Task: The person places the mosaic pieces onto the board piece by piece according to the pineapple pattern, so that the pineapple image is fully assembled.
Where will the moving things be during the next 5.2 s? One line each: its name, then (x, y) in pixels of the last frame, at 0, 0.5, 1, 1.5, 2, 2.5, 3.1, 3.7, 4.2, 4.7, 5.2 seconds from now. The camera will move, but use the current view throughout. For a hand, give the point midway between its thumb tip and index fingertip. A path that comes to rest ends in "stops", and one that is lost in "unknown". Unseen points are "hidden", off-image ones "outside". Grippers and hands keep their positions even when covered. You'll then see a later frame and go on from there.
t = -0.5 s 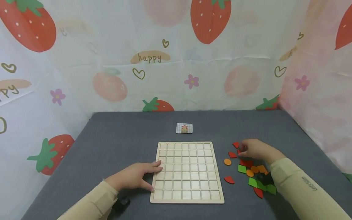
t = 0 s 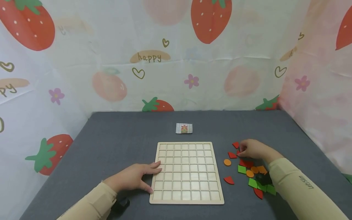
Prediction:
small red triangle tile: (238, 152) (237, 152) (237, 153) (230, 149) (206, 143) (188, 145) (185, 146) stops
right hand: (234, 151) (231, 149) (232, 149) (226, 144) (202, 139) (186, 139) (183, 141) (183, 143) (183, 142) (190, 138) (204, 136)

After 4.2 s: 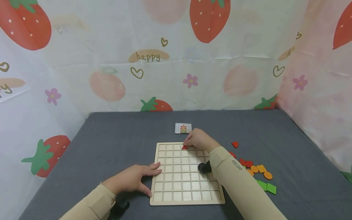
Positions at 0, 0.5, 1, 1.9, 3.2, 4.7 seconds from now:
red quarter-circle tile: (233, 155) (233, 155) (233, 155) (230, 154) (224, 148) (182, 149)
right hand: (182, 142) (189, 138) (204, 136) (225, 152) (221, 146) (180, 145)

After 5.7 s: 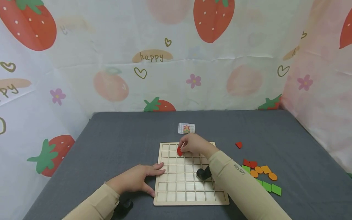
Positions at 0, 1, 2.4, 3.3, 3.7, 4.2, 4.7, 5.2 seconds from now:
right hand: (177, 148) (178, 149) (184, 145) (213, 138) (227, 143) (242, 153) (254, 163) (257, 166)

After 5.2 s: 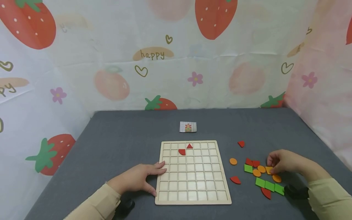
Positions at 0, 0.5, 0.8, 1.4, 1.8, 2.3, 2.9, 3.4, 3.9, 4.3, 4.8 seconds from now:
orange square tile: (269, 170) (269, 167) (261, 159) (235, 146) (221, 145) (204, 146) (191, 150) stops
right hand: (260, 165) (260, 164) (253, 156) (228, 143) (216, 141) (201, 142) (189, 146) stops

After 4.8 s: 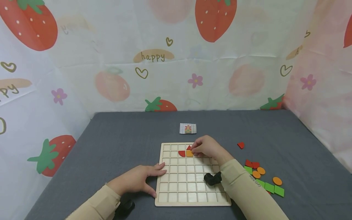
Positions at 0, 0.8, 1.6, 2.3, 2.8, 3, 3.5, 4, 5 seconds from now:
red quarter-circle tile: (249, 163) (249, 163) (249, 163) (249, 163) (249, 164) (249, 163) (243, 157) (231, 154) (202, 151)
right hand: (189, 148) (206, 142) (229, 146) (239, 157) (240, 159) (241, 158) (235, 152) (225, 149) (199, 146)

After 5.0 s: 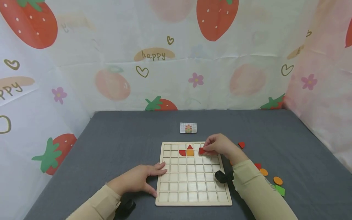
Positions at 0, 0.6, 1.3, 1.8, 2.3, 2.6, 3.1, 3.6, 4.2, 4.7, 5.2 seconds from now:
right hand: (200, 146) (196, 147) (196, 147) (195, 147) (203, 141) (216, 138) (229, 138) (234, 140) (237, 144) (233, 142) (234, 144)

